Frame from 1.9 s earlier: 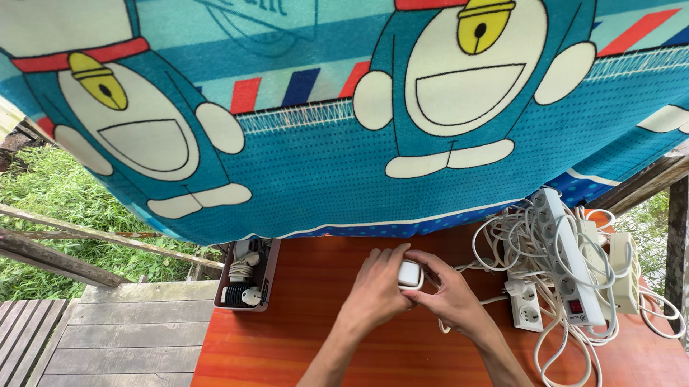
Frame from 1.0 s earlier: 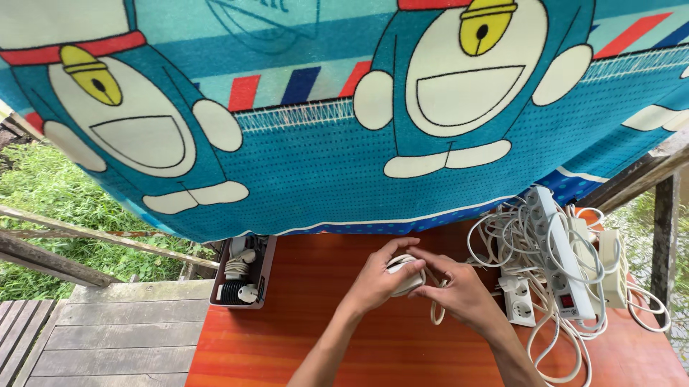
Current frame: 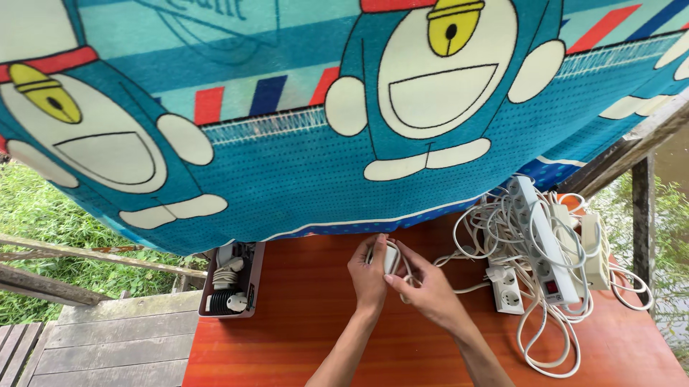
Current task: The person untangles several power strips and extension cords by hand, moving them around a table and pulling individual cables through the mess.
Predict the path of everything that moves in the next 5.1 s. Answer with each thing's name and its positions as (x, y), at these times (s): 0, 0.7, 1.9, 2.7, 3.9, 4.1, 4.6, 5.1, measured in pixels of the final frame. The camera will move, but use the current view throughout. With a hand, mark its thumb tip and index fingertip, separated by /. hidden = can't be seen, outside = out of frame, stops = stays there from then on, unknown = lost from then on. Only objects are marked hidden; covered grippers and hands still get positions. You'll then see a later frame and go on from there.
small white power strip with cord: (391, 261) (390, 262) (406, 291) (407, 274) (385, 245) (382, 241) (403, 243) (418, 237)
left hand: (380, 238)/(388, 239) (376, 242)/(388, 240) (399, 243)/(394, 253) (409, 251)/(407, 248) (388, 229)/(374, 231) (388, 225)/(374, 229) (374, 220)/(377, 226) (387, 234)/(391, 226)
right hand: (388, 280)/(392, 245) (389, 283)/(398, 241) (404, 288)/(399, 253) (405, 285)/(410, 238) (412, 261)/(413, 244) (388, 274)/(398, 250) (385, 271)/(392, 244) (399, 256)/(405, 231)

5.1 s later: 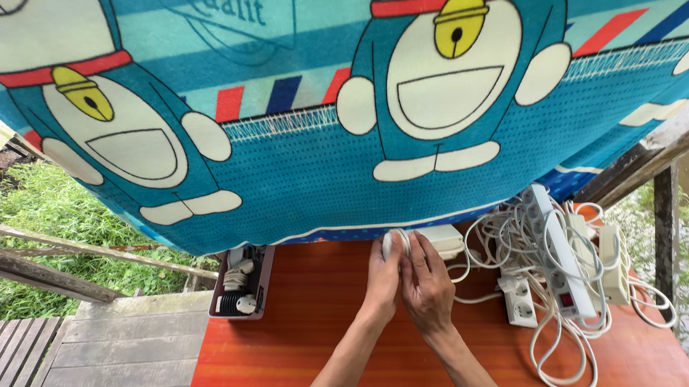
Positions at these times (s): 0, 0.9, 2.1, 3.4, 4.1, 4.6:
small white power strip with cord: (424, 241) (404, 240) (411, 259) (398, 273) (408, 285) (412, 288)
left hand: (394, 236)/(398, 229) (381, 233)/(377, 236) (433, 288)/(405, 233) (412, 285)/(396, 248) (423, 314)/(415, 243) (435, 319)/(412, 244)
right hand: (405, 259)/(412, 235) (392, 267)/(403, 225) (436, 248)/(414, 237) (411, 256)/(402, 251) (416, 260)/(408, 270) (424, 260)/(407, 270)

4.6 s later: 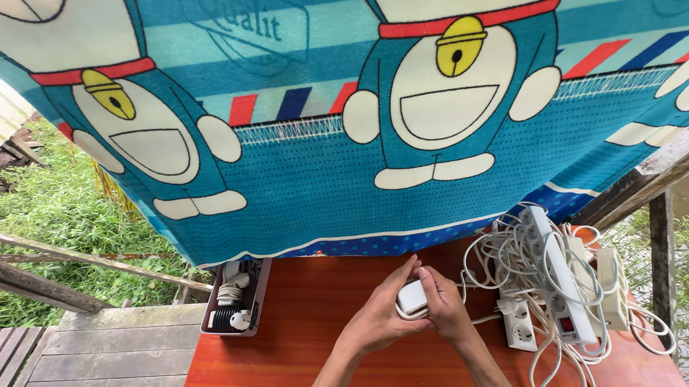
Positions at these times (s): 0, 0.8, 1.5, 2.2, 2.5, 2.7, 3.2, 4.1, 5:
small white power strip with cord: (411, 299) (411, 298) (410, 285) (401, 296) (401, 297) (401, 300) (402, 301) (379, 278) (378, 272)
left hand: (433, 328)/(413, 256) (424, 306)/(413, 272) (409, 317)/(402, 260) (408, 308)/(398, 273) (409, 308)/(398, 275) (412, 313)/(398, 275) (406, 321)/(404, 275) (404, 290)/(367, 252) (389, 279)/(357, 248)
right hand: (423, 273)/(407, 282) (424, 273)/(419, 277) (411, 280)/(414, 265) (413, 284)/(407, 279) (415, 287)/(409, 283) (417, 288)/(407, 284) (414, 294)/(411, 277) (418, 276)/(413, 267) (385, 301)/(392, 266)

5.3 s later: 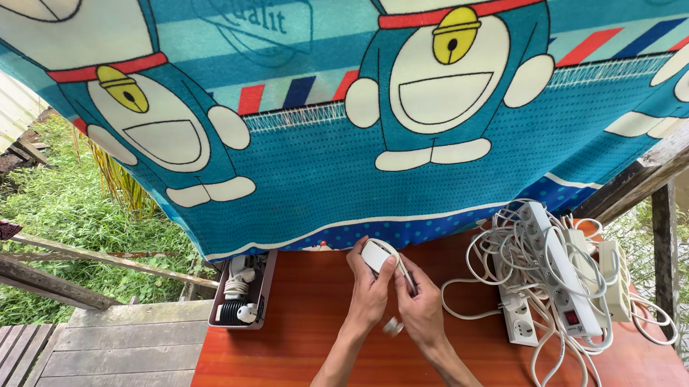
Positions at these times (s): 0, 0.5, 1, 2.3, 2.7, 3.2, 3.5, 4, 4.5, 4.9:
small white power strip with cord: (381, 260) (385, 279) (405, 283) (431, 308) (434, 306) (438, 301) (439, 308) (433, 309) stops
left hand: (389, 259)/(365, 238) (401, 279)/(371, 266) (422, 281)/(394, 274) (439, 285)/(433, 290) (440, 283)/(432, 291) (440, 274)/(433, 286) (448, 290)/(438, 292) (457, 300)/(446, 281) (431, 278)/(427, 291) (435, 280)/(428, 290)
right hand: (395, 273)/(398, 255) (397, 293)/(399, 278) (417, 293)/(419, 280) (439, 307)/(437, 292) (441, 308)/(440, 295) (444, 300)/(436, 284) (450, 308)/(439, 293) (443, 308)/(438, 306) (438, 300)/(431, 294) (441, 305)/(435, 296)

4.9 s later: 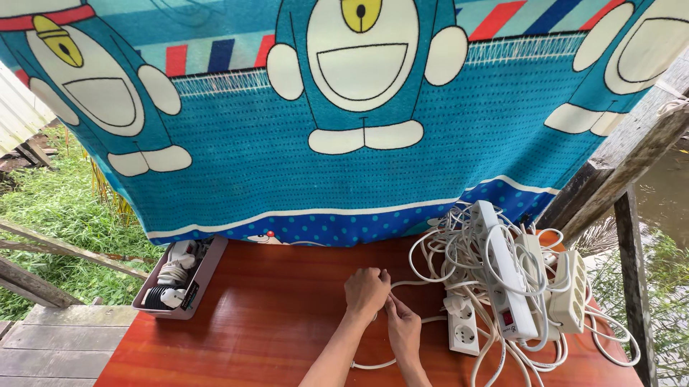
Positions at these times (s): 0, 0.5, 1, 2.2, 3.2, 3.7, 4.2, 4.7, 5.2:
left hand: (385, 271)/(378, 282) (380, 267)/(376, 283) (389, 281)/(390, 283) (383, 268)/(382, 272) (385, 281)/(384, 286) (384, 272)/(378, 287) (385, 287)/(370, 287) (404, 278)/(387, 299) (400, 273)/(385, 293)

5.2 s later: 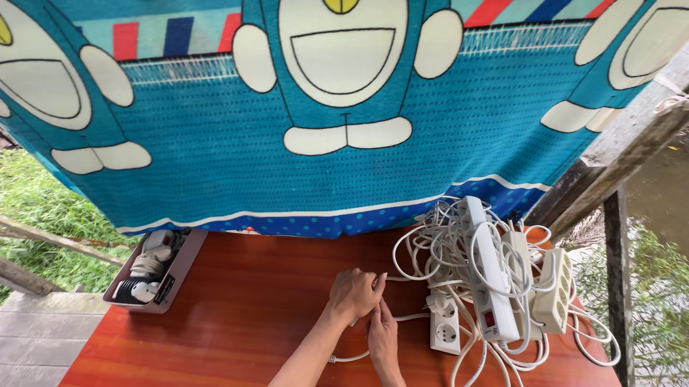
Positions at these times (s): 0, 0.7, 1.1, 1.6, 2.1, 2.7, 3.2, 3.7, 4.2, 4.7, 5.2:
small white power strip with cord: (362, 310) (362, 303) (361, 307) (364, 312) (357, 311) (360, 311) (368, 307) (371, 303) (365, 306) (362, 309) (373, 300)
left hand: (384, 274)/(370, 294) (377, 260)/(369, 278) (381, 279)/(381, 280) (369, 276)/(364, 288) (373, 280)/(364, 289) (385, 288)/(362, 300) (378, 275)/(366, 293) (379, 269)/(366, 278) (377, 287)/(376, 280) (369, 280)/(365, 287) (379, 279)/(371, 281)
right hand: (376, 304)/(372, 292) (375, 290)/(372, 281) (381, 290)/(374, 281) (377, 297)/(372, 284) (371, 292)/(365, 284) (378, 296)/(372, 288) (383, 291)/(376, 288) (381, 296)/(379, 285) (375, 292)/(363, 288) (375, 295)/(366, 282) (381, 297)/(373, 290)

